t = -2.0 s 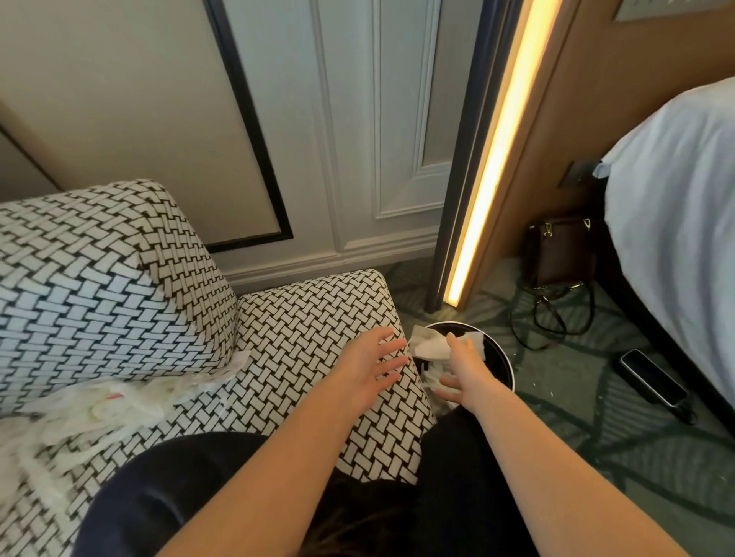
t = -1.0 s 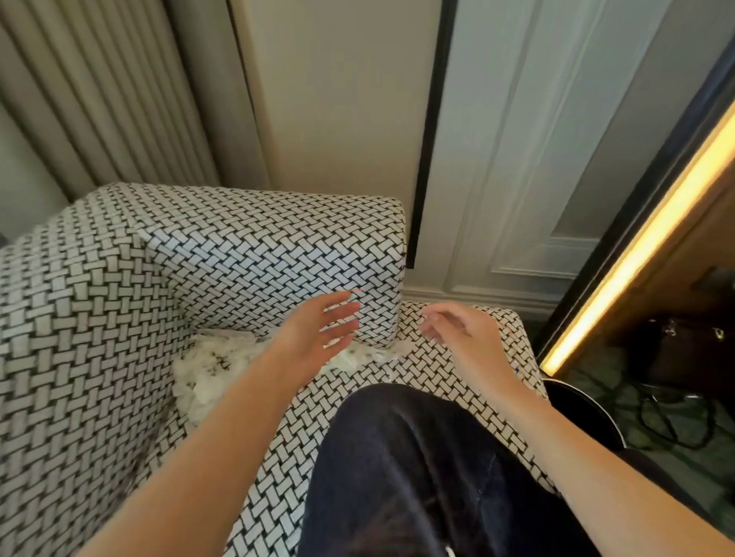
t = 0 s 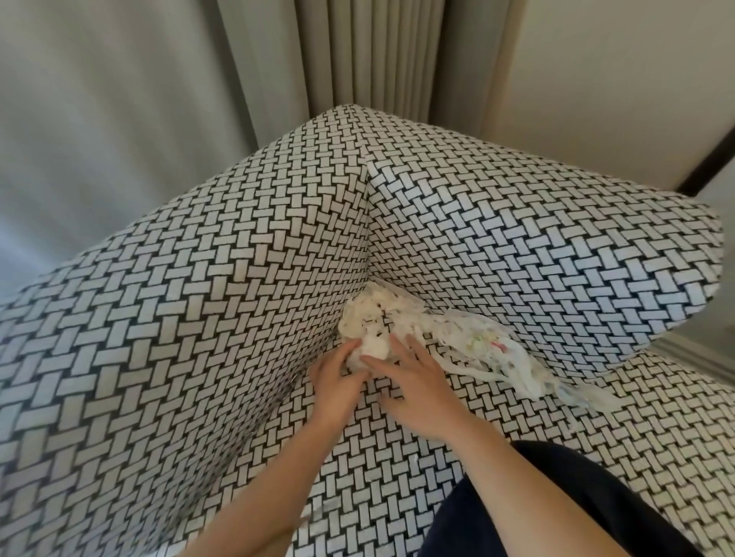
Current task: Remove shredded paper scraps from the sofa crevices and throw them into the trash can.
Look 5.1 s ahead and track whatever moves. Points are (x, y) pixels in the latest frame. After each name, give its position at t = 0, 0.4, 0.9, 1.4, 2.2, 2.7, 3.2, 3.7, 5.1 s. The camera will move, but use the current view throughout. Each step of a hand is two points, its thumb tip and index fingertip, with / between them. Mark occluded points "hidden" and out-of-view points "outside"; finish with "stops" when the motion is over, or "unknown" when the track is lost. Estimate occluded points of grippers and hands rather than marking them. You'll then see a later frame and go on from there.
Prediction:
crumpled white tissue piece: (374, 347) (376, 352) (425, 350) (426, 350) (495, 344) outside outside outside hidden
ragged white tissue piece: (358, 316) (358, 316) (358, 316) (379, 313) (442, 329) outside outside hidden hidden
left hand: (375, 368)/(367, 335) (364, 378)/(348, 334) (384, 353)/(361, 321) (387, 321)/(383, 296) (440, 341)/(459, 310) outside outside outside (371, 352)/(386, 343)
right hand: (377, 393)/(359, 348) (390, 361)/(383, 349) (424, 342)/(427, 337) (427, 341)/(431, 336) (503, 337)/(514, 325) outside outside outside (428, 359)/(418, 353)

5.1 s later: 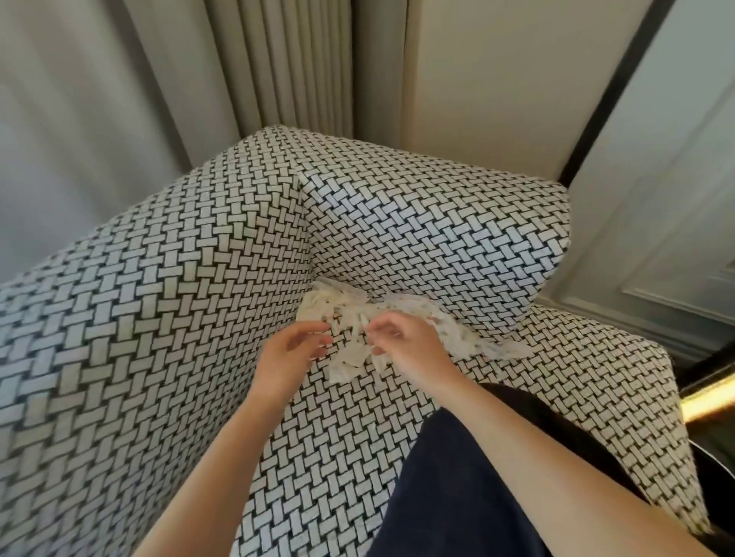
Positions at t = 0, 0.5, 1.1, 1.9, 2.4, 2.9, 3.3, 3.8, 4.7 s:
crumpled white tissue wad: (347, 362) (347, 362) (402, 308) (390, 314) (388, 311) (388, 311) (391, 314) (396, 316) (418, 322)
clump of shredded white paper: (318, 303) (318, 303) (318, 303) (319, 295) (322, 295) (326, 297) (339, 305) (355, 315) (371, 318)
left hand: (319, 333)/(331, 324) (297, 370)/(310, 360) (350, 347)/(332, 315) (347, 304)/(312, 298) (346, 308)/(316, 299) (345, 308)/(315, 293) (352, 310)/(334, 294) (375, 324)/(360, 296) (389, 339)/(380, 282)
right hand: (369, 331)/(360, 328) (345, 400)/(334, 371) (397, 295)/(402, 301) (393, 305)/(394, 307) (392, 304)/(394, 306) (393, 302)/(395, 304) (396, 303)/(397, 306) (400, 305)/(401, 305) (423, 314)/(426, 310)

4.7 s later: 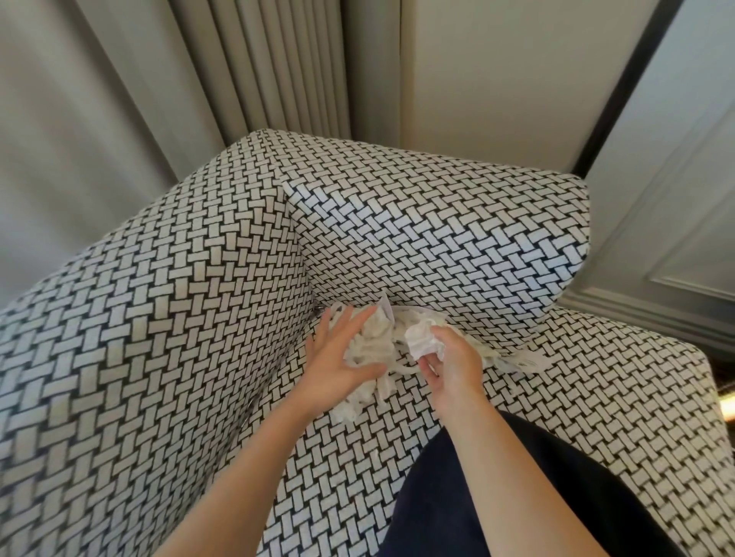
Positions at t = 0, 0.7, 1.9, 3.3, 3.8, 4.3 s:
crumpled white tissue wad: (423, 339) (468, 326) outside hidden hidden hidden
left hand: (391, 362)/(378, 298) (386, 312)/(381, 296) outside (709, 344)/outside (382, 332)/(399, 319) (329, 370)/(339, 357)
right hand: (428, 330)/(431, 327) (461, 321)/(475, 310) outside outside (503, 312)/(478, 319) (415, 336)/(430, 312)

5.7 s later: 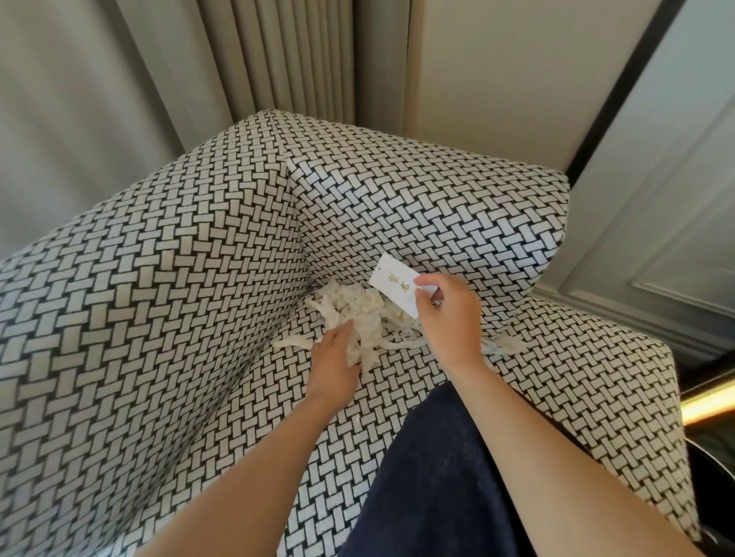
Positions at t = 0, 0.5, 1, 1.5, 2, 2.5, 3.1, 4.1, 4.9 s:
white card with gold lettering: (400, 284) (401, 290) (451, 305) (641, 380) outside outside hidden hidden hidden
frayed white tissue scrap: (351, 341) (318, 360) (324, 313) (518, 274) (719, 383) outside (728, 487) hidden hidden
left hand: (353, 363)/(351, 318) (327, 376)/(317, 355) (337, 325)/(338, 302) (545, 276)/(549, 258) outside outside outside outside outside
right hand: (422, 288)/(419, 278) (431, 293)/(419, 286) (485, 317)/(473, 309) (676, 404)/(676, 392) outside outside outside (693, 533)/(675, 527) outside

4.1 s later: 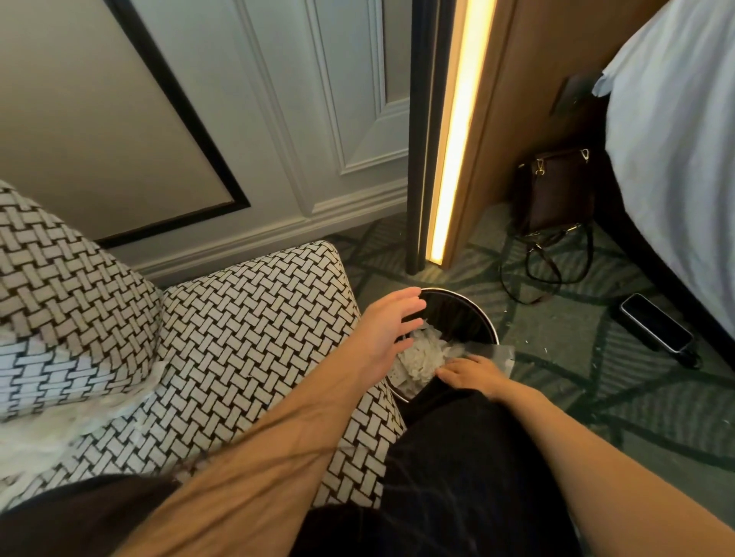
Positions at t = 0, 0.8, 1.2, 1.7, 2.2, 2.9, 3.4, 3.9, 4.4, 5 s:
tiny white paper shred: hidden (421, 300) (415, 335) hidden hidden hidden hidden hidden hidden hidden
left hand: (418, 302)/(424, 289) (339, 298)/(353, 278) (261, 316)/(285, 290) (123, 325)/(161, 293) outside outside outside outside outside outside
right hand: (439, 373)/(437, 372) (421, 276)/(420, 285) (396, 269)/(410, 273) (215, 311)/(231, 305) outside outside outside outside outside outside

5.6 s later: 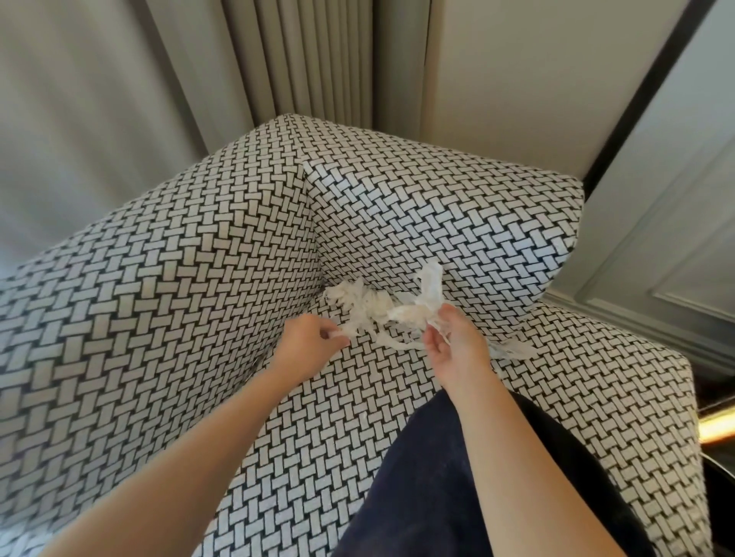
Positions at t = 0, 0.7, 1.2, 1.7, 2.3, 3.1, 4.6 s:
long torn white tissue: (424, 300) (606, 325) outside outside outside hidden hidden
thin white paper strip: (351, 324) (559, 318) outside outside hidden hidden hidden
left hand: (347, 332)/(341, 334) (514, 304)/(507, 286) outside outside outside outside (358, 317)/(374, 316)
right hand: (435, 308)/(433, 307) (608, 345)/(608, 332) outside outside outside outside (411, 322)/(414, 306)

